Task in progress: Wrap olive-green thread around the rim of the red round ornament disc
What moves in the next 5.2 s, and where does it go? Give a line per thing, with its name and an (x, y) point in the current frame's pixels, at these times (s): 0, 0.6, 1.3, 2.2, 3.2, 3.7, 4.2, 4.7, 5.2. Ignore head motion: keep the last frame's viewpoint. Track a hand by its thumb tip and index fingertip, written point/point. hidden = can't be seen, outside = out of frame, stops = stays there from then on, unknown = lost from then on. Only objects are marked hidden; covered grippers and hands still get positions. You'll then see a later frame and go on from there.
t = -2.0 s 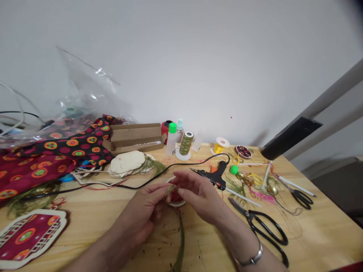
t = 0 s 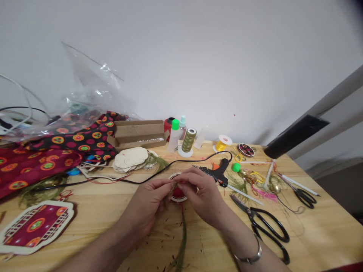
short olive-green thread: (176, 184) (177, 183) (179, 182) (181, 180) (180, 183) (183, 182) (182, 183) (181, 178) (183, 182)
left hand: (180, 184)/(182, 183) (181, 185)/(185, 186) (179, 182)/(181, 187) (182, 184)/(183, 191) (182, 186)/(187, 186) (184, 187)/(188, 186) (183, 188)/(188, 187) (181, 184)/(186, 182) (183, 186)/(186, 190)
right hand: (183, 185)/(172, 182) (184, 188)/(175, 187) (182, 180)/(180, 184) (181, 177)/(180, 185) (179, 181)/(181, 187) (181, 181)/(183, 186) (181, 182)/(183, 187) (181, 180)/(180, 187) (179, 184)/(184, 188)

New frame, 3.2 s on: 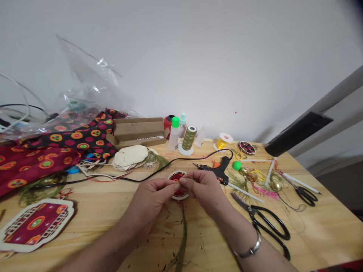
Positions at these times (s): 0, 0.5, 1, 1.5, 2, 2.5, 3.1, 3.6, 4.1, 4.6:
short olive-green thread: (180, 181) (183, 181) (183, 181) (181, 176) (183, 180) (190, 179) (191, 179) (192, 178) (193, 181) (187, 185)
left hand: (183, 184)/(187, 184) (185, 185)/(188, 184) (184, 186)/(188, 185) (181, 182)/(186, 180) (183, 184)/(186, 188) (179, 181)/(181, 183) (186, 194)/(189, 202) (183, 192)/(190, 194) (169, 177)/(172, 163) (183, 186)/(190, 181)
right hand: (180, 179)/(181, 185) (182, 179)/(183, 184) (181, 180)/(183, 185) (182, 178)/(180, 185) (179, 182)/(185, 186) (185, 176)/(188, 181) (185, 175)/(189, 179) (186, 175)/(191, 181) (183, 179)/(189, 184) (179, 184)/(186, 188)

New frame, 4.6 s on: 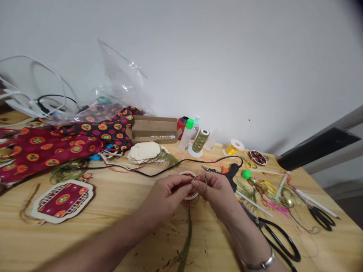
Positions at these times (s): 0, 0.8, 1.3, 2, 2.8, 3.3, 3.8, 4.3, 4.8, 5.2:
short olive-green thread: (198, 185) (199, 185) (198, 187) (194, 183) (180, 187) (188, 180) (197, 188) (195, 177) (191, 183) (191, 183)
left hand: (194, 185)/(201, 181) (194, 185)/(194, 189) (193, 187)/(192, 191) (191, 182)/(192, 183) (186, 176)/(183, 181) (188, 179)/(187, 182) (196, 193)/(194, 196) (192, 183)/(191, 186) (194, 187)/(199, 192) (195, 187)/(197, 190)
right hand: (191, 182)/(196, 188) (192, 183)/(197, 186) (191, 185)/(195, 187) (188, 189)/(189, 184) (182, 199)/(187, 215) (197, 182)/(191, 181) (195, 179)/(196, 180) (210, 163)/(193, 181) (190, 180)/(190, 185) (191, 180)/(194, 187)

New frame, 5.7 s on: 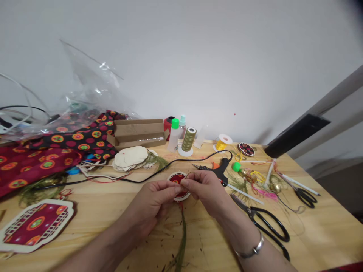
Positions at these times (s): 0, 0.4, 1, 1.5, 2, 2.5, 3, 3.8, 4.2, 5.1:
left hand: (183, 187)/(185, 192) (185, 190)/(187, 191) (181, 185)/(182, 190) (182, 185)/(184, 189) (180, 182)/(182, 184) (186, 192)/(185, 203) (183, 193)/(189, 197) (180, 192)/(184, 198) (168, 176)/(173, 164) (176, 188)/(183, 184)

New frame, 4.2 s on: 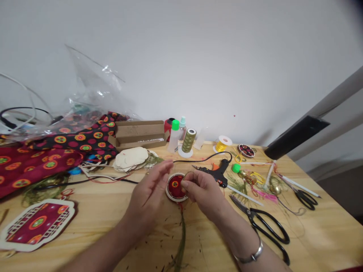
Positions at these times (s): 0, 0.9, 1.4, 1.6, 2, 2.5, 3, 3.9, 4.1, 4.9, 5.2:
short olive-green thread: (183, 184) (180, 185) (180, 187) (180, 186) (180, 187) (182, 186) (180, 183) (174, 187) (175, 184) (182, 171) (181, 168)
left hand: (168, 176)/(173, 165) (175, 189)/(183, 185) (181, 187)/(185, 192) (182, 186)/(185, 192) (182, 188)/(183, 192) (183, 189)/(183, 194) (180, 185)/(179, 189) (173, 177)/(167, 187) (175, 179)/(173, 186) stops
right hand: (183, 184)/(185, 188) (182, 185)/(182, 190) (182, 185)/(183, 190) (182, 185)/(184, 191) (182, 186)/(183, 191) (182, 188)/(184, 192) (180, 184)/(180, 188) (168, 206)/(178, 222) (179, 186)/(182, 208) (193, 164)/(187, 178) (199, 163)/(196, 172)

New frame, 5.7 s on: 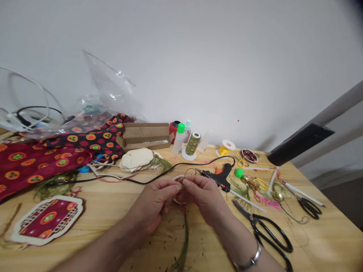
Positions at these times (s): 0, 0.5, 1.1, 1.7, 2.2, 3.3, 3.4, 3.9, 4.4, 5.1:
left hand: (183, 185)/(184, 190) (184, 186)/(186, 190) (185, 186)/(188, 193) (187, 189)/(191, 192) (188, 189)/(191, 191) (186, 186)/(189, 189) (186, 186)/(188, 188) (190, 195)/(194, 202) (191, 197)/(198, 199) (189, 190)/(188, 174)
right hand: (184, 181)/(178, 183) (183, 180)/(179, 184) (185, 184)/(186, 188) (185, 184)/(186, 187) (184, 184)/(186, 187) (188, 182)/(188, 187) (189, 181)/(190, 185) (190, 180)/(190, 186) (190, 179)/(194, 187) (186, 185)/(187, 188)

